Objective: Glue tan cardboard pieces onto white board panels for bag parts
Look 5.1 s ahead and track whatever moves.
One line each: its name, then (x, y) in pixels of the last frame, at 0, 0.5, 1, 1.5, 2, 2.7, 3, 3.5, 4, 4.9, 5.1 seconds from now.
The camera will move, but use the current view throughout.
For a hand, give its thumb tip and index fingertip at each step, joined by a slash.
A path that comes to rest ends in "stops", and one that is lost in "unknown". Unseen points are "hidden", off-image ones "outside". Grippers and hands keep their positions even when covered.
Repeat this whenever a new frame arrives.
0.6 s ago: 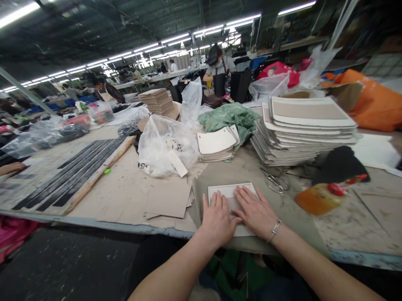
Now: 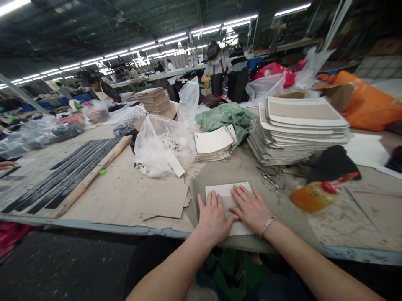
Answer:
white panel with tan cardboard: (231, 208) (229, 207) (232, 210) (233, 213) (235, 211) (230, 205) (280, 145) (301, 111) stops
white strip: (227, 191) (225, 190) (227, 191) (227, 192) (230, 190) (225, 184) (277, 120) (297, 101) stops
left hand: (238, 215)/(221, 196) (234, 216)/(221, 197) (218, 195)/(213, 186) (213, 188)/(208, 183) (213, 188)/(208, 180) (201, 183)/(199, 177) (194, 181)/(195, 178) (198, 179)/(199, 180) (196, 181)/(197, 179) (181, 174)/(184, 175) (181, 174)/(183, 174)
right hand: (230, 207)/(230, 191) (232, 205)/(235, 189) (245, 195)/(248, 180) (248, 188)/(249, 180) (253, 182)/(255, 192) (251, 189)/(247, 187) (317, 127)/(311, 123) (283, 139)/(286, 121) (289, 221)/(283, 211) (216, 151)/(211, 146) (220, 149)/(216, 148)

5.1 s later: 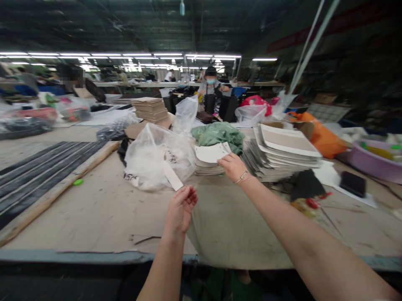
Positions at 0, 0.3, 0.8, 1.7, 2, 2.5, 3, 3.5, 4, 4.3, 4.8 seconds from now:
white board panel: (212, 153) (229, 224) (229, 233) (237, 235) stops
tan cardboard sheet: (367, 232) (367, 232) (367, 232) (333, 215) (312, 205) (243, 197) (243, 212) (237, 228) (234, 226) stops
left hand: (189, 189)/(190, 189) (190, 190)/(192, 188) (212, 203)/(209, 200) (219, 203)/(215, 204) (241, 225)/(239, 219) (215, 205)/(212, 212) (218, 211)/(209, 217) (218, 225)/(210, 230) (212, 226)/(209, 233) stops
right hand: (223, 165)/(217, 164) (248, 253)/(239, 241) (361, 254)/(370, 222) unknown

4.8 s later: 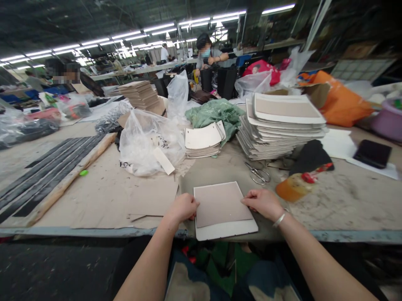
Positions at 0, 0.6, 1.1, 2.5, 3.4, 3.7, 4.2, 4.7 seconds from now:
amber glue bottle with red nozzle: (295, 186) (295, 186) (295, 186) (295, 186) (297, 188) (276, 190) (230, 197) (220, 199)
left hand: (199, 204)/(196, 213) (198, 203)/(196, 213) (199, 203)/(195, 209) (217, 204)/(210, 190) (237, 238)/(232, 213) (233, 240)/(229, 216) (232, 237)/(230, 217) (230, 237)/(231, 220)
right hand: (243, 200)/(246, 204) (244, 200)/(246, 203) (244, 200)/(247, 205) (226, 204)/(231, 185) (293, 195)/(321, 181) unknown

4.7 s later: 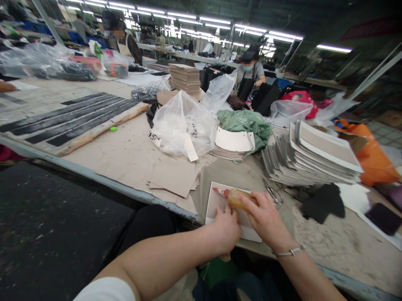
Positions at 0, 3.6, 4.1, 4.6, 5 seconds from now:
amber glue bottle with red nozzle: (239, 200) hidden hidden hidden (325, 226)

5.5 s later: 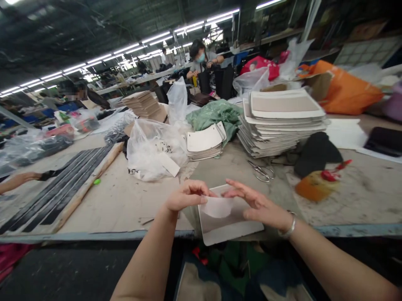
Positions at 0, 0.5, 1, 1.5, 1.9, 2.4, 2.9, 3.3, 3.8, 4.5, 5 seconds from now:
white strip: (218, 206) (222, 192) (221, 192) (217, 193) (218, 193) stops
left hand: (206, 198)/(204, 197) (200, 193)/(201, 195) (200, 194)/(200, 195) (197, 191)/(195, 187) (230, 232)/(223, 216) (229, 232)/(223, 216) (214, 215)/(210, 196) (217, 218)/(212, 199) (217, 217)/(211, 203) (209, 193)/(206, 189) (201, 189)/(196, 181)
right hand: (243, 215)/(228, 181) (238, 187)/(234, 178) (235, 186)/(232, 177) (232, 193)/(228, 180) (222, 213)/(214, 199) (221, 213)/(212, 199) (223, 218)/(221, 195) (227, 217)/(229, 194) (228, 217)/(228, 195) (236, 204)/(233, 185) (241, 196)/(242, 177)

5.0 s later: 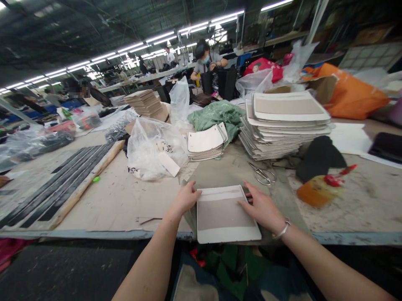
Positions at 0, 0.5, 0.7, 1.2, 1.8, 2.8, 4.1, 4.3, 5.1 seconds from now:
white board panel: (225, 214) (229, 215) (229, 215) (231, 213) (228, 206) (245, 164) (207, 191) (210, 195) (214, 202)
tan cardboard sheet: (224, 212) (228, 212) (228, 212) (231, 211) (228, 204) (245, 163) (211, 189) (215, 193) (218, 199)
white strip: (220, 194) (226, 193) (226, 193) (227, 192) (224, 185) (236, 143) (214, 168) (218, 170) (223, 179)
left hand: (200, 190)/(196, 182) (208, 187)/(205, 180) (208, 186)/(206, 181) (208, 187)/(210, 183) (211, 188)/(214, 184) (186, 175)/(201, 172) (187, 175)/(192, 169) (189, 176)/(194, 170) (192, 177)/(199, 177)
right hand: (241, 199)/(243, 180) (245, 188)/(244, 180) (245, 188)/(244, 179) (247, 187)/(246, 177) (250, 181)/(246, 176) (277, 154)/(281, 143) (236, 166)/(239, 158) (233, 163)/(234, 159) (241, 176)/(239, 172)

